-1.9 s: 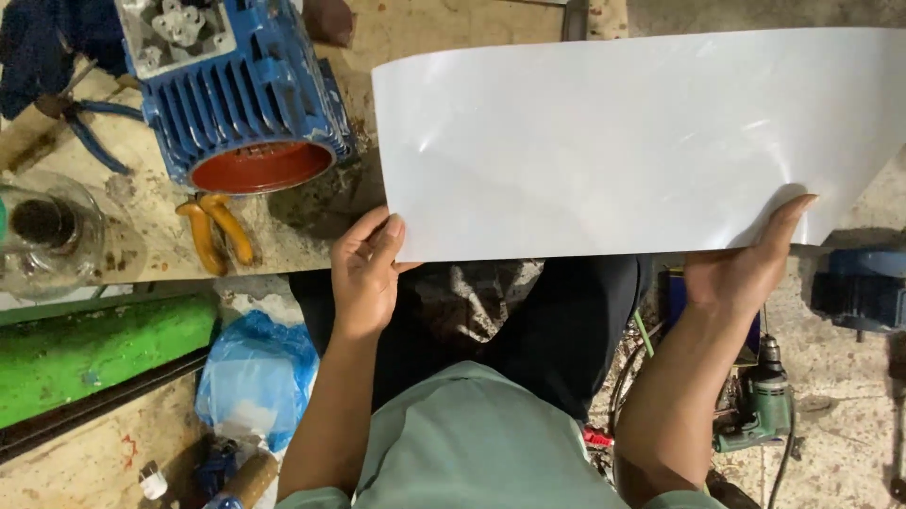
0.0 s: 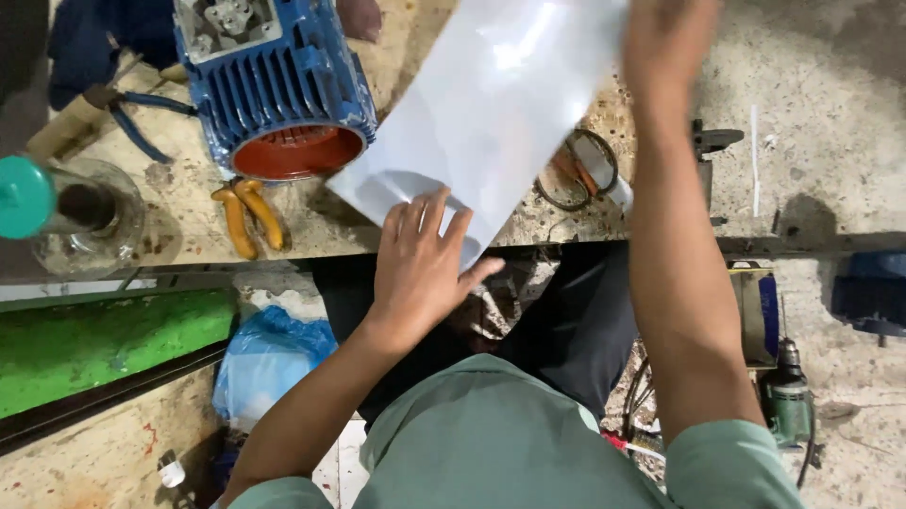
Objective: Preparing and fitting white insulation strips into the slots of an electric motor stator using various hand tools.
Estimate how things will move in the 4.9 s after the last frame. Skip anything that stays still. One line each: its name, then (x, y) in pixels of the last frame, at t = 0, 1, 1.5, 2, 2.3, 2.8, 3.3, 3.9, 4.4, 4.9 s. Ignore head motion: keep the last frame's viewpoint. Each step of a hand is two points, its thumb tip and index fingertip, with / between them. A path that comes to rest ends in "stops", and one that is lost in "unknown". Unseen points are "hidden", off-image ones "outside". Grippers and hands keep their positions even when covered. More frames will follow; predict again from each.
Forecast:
large white insulation sheet: (488, 113) (786, 163) (638, 162) (625, 160) (594, 157) (566, 163) (572, 160) (596, 164) (599, 155) (599, 155)
scissors with orange-wrapped handles: (571, 163) (532, 147) (424, 73) (417, 81) stops
red utility knife: hidden (466, 126) (385, 102) (392, 122) (392, 122) (392, 122) (392, 122) (392, 122) (388, 118) (454, 59)
steel try square: hidden (580, 6) (580, 6) (580, 6) (580, 6) (580, 6) (582, 24) (590, 74) stops
short white insulation template strip: (617, 191) (583, 205) (524, 151) (462, 93) (462, 93) hidden hidden (425, 108) (445, 72) (468, 29)
left hand: (499, 264)/(466, 211) (561, 231)/(568, 181) (470, 163)/(482, 109) (487, 223)/(498, 185) (480, 230)/(482, 197) (525, 232)/(542, 199) (554, 226)/(562, 185) (550, 236)/(553, 187) (551, 244)/(545, 182) (548, 238)/(539, 180)
right hand: outside outside (784, 214)/(810, 211) (730, 199)/(784, 186) (687, 187)/(718, 136) (593, 86)/(637, 62) (620, 56)/(683, 92) (458, 112)/(434, 98) (405, 142)/(420, 116) (454, 62)/(472, 82)

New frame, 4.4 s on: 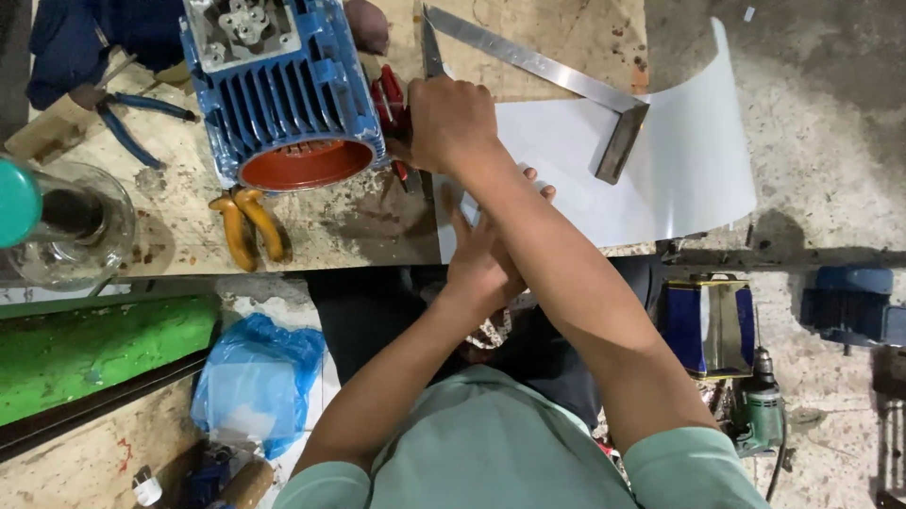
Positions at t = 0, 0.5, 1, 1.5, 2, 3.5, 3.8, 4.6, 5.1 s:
scissors with orange-wrapped handles: (433, 64) (433, 64) (433, 64) (409, 58) (415, 41) stops
red utility knife: (394, 120) (467, 64) (544, 94) (561, 109) stops
short white insulation template strip: (459, 76) (486, 35) (532, 65) (523, 124) (512, 189) (450, 204) (450, 215) stops
left hand: (554, 251)/(550, 189) (552, 244)/(544, 186) (510, 223)/(523, 188) (502, 231)/(514, 199) (450, 227)/(468, 183) (449, 216)/(445, 162) (455, 225)/(456, 187) (449, 241)/(451, 192) (449, 240)/(450, 193)
right hand: (410, 145)/(426, 119) (468, 67)/(484, 88) (516, 97)/(539, 69) (411, 38)/(425, 18) (503, 185)/(502, 177) (465, 183)/(465, 177) (462, 202)/(462, 184) (463, 237)/(460, 200) (461, 236)/(460, 198)

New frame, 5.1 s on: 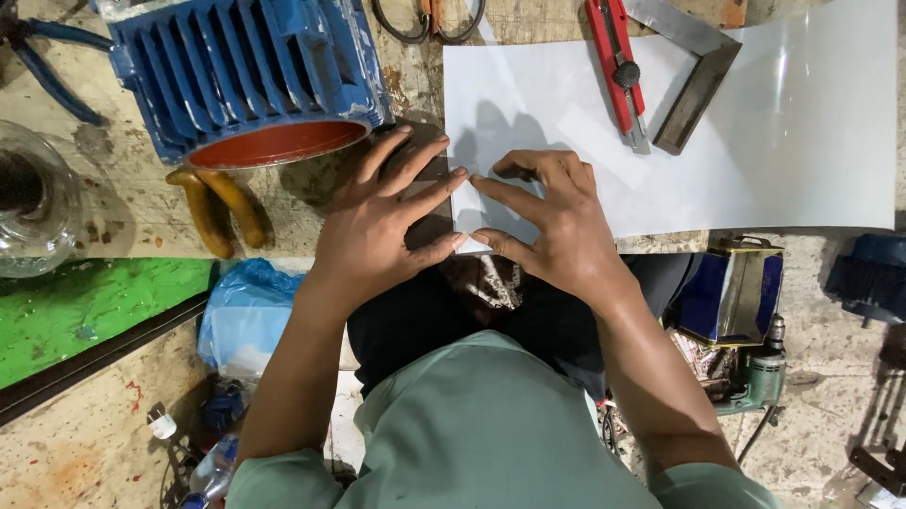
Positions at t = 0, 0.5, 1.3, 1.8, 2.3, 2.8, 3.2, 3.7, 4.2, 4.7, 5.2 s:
red utility knife: (620, 68) (620, 68) (620, 68) (620, 68) (620, 68) (620, 68) (620, 68) (610, 49) (569, 122) (551, 139) (549, 141)
left hand: (460, 234)/(465, 176) (463, 234)/(464, 174) (463, 235)/(463, 174) (462, 235)/(464, 174) (461, 235)/(465, 174) (461, 240)/(461, 174) (461, 233)/(463, 170) (434, 227)/(463, 169) (442, 234)/(464, 170) (462, 235)/(464, 172) (462, 233)/(464, 171)
right hand: (476, 231)/(478, 187) (474, 233)/(474, 178) (472, 233)/(473, 180) (475, 240)/(473, 180) (474, 247)/(472, 180) (473, 244)/(474, 181) (512, 212)/(507, 162) (611, 94)/(615, 81) (496, 154)/(514, 121) (486, 167)/(497, 136) (482, 171)/(493, 141)

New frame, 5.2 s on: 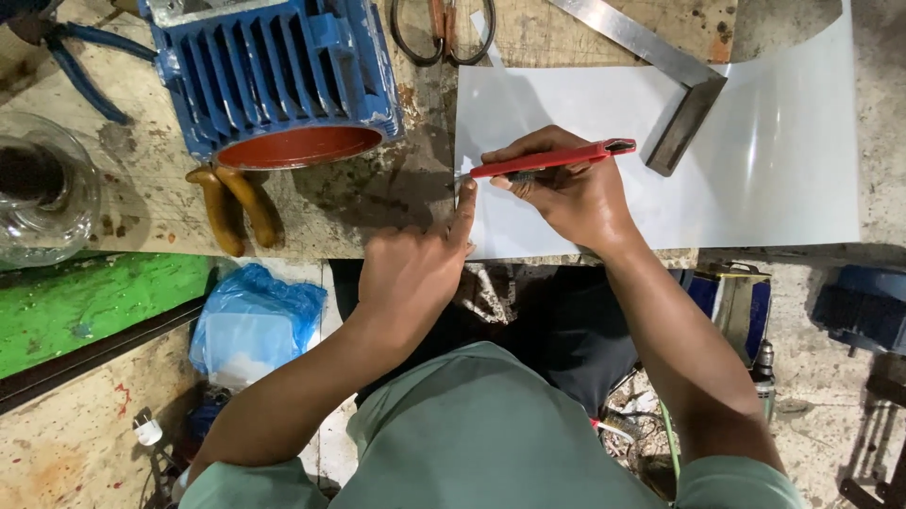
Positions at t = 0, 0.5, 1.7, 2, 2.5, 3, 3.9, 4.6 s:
large white insulation sheet: (660, 157) (660, 157) (660, 157) (660, 157) (660, 157) (660, 157) (680, 169) (649, 172)
red utility knife: (549, 158) (546, 163) (561, 161) (569, 163) (566, 125) (472, 134) (584, 189) (592, 189)
short white insulation template strip: (473, 216) (473, 218) (474, 217) (474, 218) (481, 235) (480, 236) hidden (551, 224)
left hand: (464, 243)/(469, 184) (463, 242)/(469, 184) (460, 245)/(470, 185) (459, 245)/(469, 184) (450, 254)/(487, 212) (451, 254)/(486, 215) (541, 228)/(544, 211) (546, 207)/(549, 195)
right hand: (486, 183)/(497, 156) (486, 182)/(495, 159) (499, 177)/(505, 154) (509, 176)/(516, 156) (539, 166)/(530, 144) (474, 168)/(495, 129) (572, 223)/(591, 175) (567, 229)/(592, 181)

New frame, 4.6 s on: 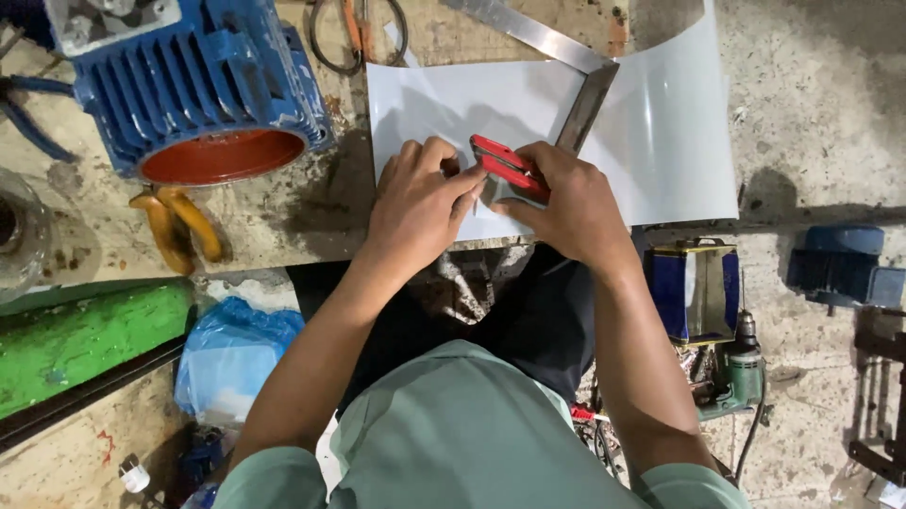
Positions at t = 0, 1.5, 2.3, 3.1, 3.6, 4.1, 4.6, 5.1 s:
red utility knife: (511, 168) (510, 180) (510, 178) (510, 178) (508, 179) (533, 155) (594, 129) (570, 128)
left hand: (476, 192)/(477, 180) (478, 226)/(475, 191) (477, 228)/(474, 191) (476, 228)/(477, 189) (476, 228)/(477, 191) (487, 222)/(485, 182) stops
right hand: (498, 210)/(513, 162) (502, 228)/(505, 159) (498, 227)/(504, 158) (500, 231)/(505, 160) (499, 231)/(504, 161) (525, 213)/(528, 153) (548, 134)/(561, 121) (511, 128)/(539, 129)

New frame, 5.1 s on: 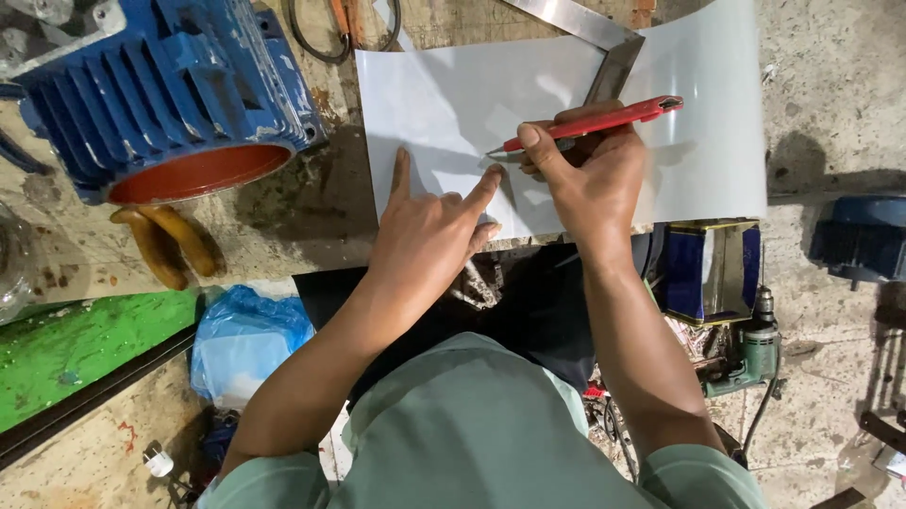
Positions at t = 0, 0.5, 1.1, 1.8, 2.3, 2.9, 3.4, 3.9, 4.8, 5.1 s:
large white insulation sheet: (563, 134) (563, 134) (563, 134) (563, 134) (563, 134) (575, 147) (521, 161) (514, 152) (512, 143) (488, 152)
red utility knife: (589, 126) (588, 131) (603, 136) (573, 104) (516, 105) (560, 148) (571, 133) (532, 149) (572, 113) (509, 153)
short white insulation template strip: (498, 202) (499, 202) (502, 201) (498, 229) (495, 227) (505, 226) (531, 205) (507, 211) (557, 165) (500, 200)
left hand: (491, 225)/(493, 176) (488, 224)/(490, 178) (487, 224)/(490, 176) (480, 231)/(505, 201) (485, 232)/(499, 204) (432, 195)/(405, 128) (317, 223)/(290, 182) (343, 225)/(369, 201) (461, 211)/(478, 172) (456, 219)/(437, 184)
right hand: (521, 127)/(553, 125) (527, 131)/(566, 125) (539, 128)/(583, 127) (533, 143)/(572, 135) (493, 143)/(533, 116) (509, 198)/(579, 146) (540, 168)/(585, 118) (508, 180)/(531, 123) (558, 130)/(578, 86) (511, 175)/(514, 135)

